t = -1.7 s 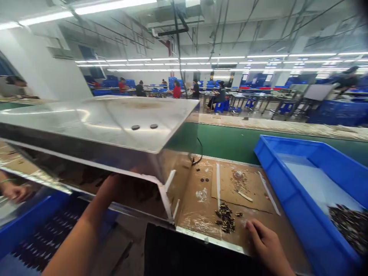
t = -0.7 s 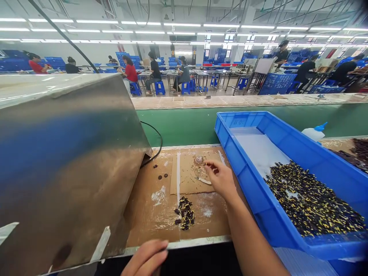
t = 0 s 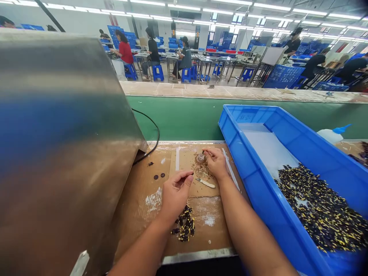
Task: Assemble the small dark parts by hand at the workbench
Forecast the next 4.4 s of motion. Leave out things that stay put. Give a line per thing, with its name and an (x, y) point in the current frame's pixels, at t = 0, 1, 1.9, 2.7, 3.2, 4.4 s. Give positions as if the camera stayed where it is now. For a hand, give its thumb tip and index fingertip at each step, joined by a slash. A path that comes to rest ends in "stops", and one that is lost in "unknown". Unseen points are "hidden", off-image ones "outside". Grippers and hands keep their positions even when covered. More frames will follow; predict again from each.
small dark oval shell piece: (192, 173) (190, 173) (181, 170) (194, 164) (192, 169) (190, 173)
small black and yellow part: (204, 152) (202, 153) (207, 159) (203, 169) (201, 172) (193, 174)
left hand: (193, 177)/(193, 174) (191, 177)/(191, 174) (182, 169)/(182, 169) (194, 165)/(195, 162) (194, 171)/(194, 167) (190, 173)/(188, 172)
right hand: (206, 152)/(203, 150) (204, 153)/(200, 151) (211, 159)/(208, 158) (204, 169)/(205, 167) (204, 172)/(204, 170) (198, 181)/(195, 174)

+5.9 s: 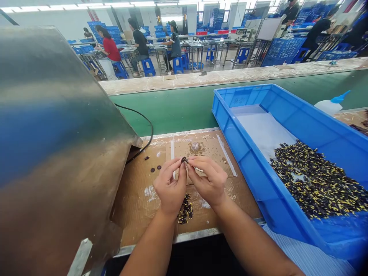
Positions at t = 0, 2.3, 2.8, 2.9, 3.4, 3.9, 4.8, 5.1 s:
right hand: (191, 168)/(188, 164) (253, 235)/(248, 231) (248, 230)/(244, 230) (246, 229)/(243, 229) (246, 229)/(244, 229) (248, 234)/(247, 229) (281, 234)/(280, 229) (278, 236)/(275, 229)

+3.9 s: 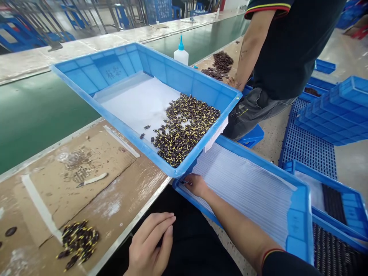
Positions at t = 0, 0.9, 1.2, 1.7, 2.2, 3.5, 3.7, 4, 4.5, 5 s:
white ribbed foam sheet: (244, 188) (244, 188) (244, 188) (244, 188) (244, 188) (235, 186) (233, 187) (234, 185) (238, 189) (241, 192)
left hand: (167, 228)/(175, 222) (168, 225)/(176, 220) (168, 224)/(176, 219) (172, 224)/(176, 216) (178, 210)/(178, 201) (209, 199)/(200, 199) (205, 195)/(196, 195) (210, 202)/(202, 200) stops
right hand: (186, 185)/(185, 182) (203, 166)/(203, 163) (201, 170)/(199, 166) (190, 181)/(189, 178) (173, 229)/(172, 221) (240, 155)/(240, 154) (238, 161)/(240, 154) (245, 213)/(243, 216) (265, 258)/(263, 263) (236, 198)/(237, 198)

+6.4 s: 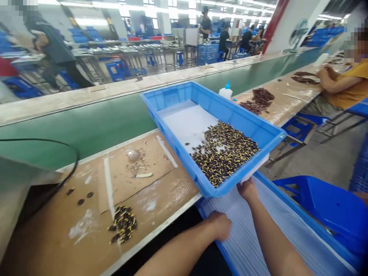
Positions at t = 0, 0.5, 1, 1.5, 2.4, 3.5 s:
small knife with white wrapped handle: (144, 176) (144, 176) (143, 175) (106, 189) (116, 186) (125, 190)
left hand: (231, 237)/(227, 231) (164, 238)/(172, 234) (115, 221)/(123, 211) (100, 199)/(108, 192) (110, 199)/(113, 190) (116, 202)/(116, 194)
right hand: (240, 182)/(241, 177) (174, 215)/(167, 213) (143, 176)/(141, 176) (115, 191)/(105, 194) (121, 188)/(114, 187) (126, 190)/(122, 194)

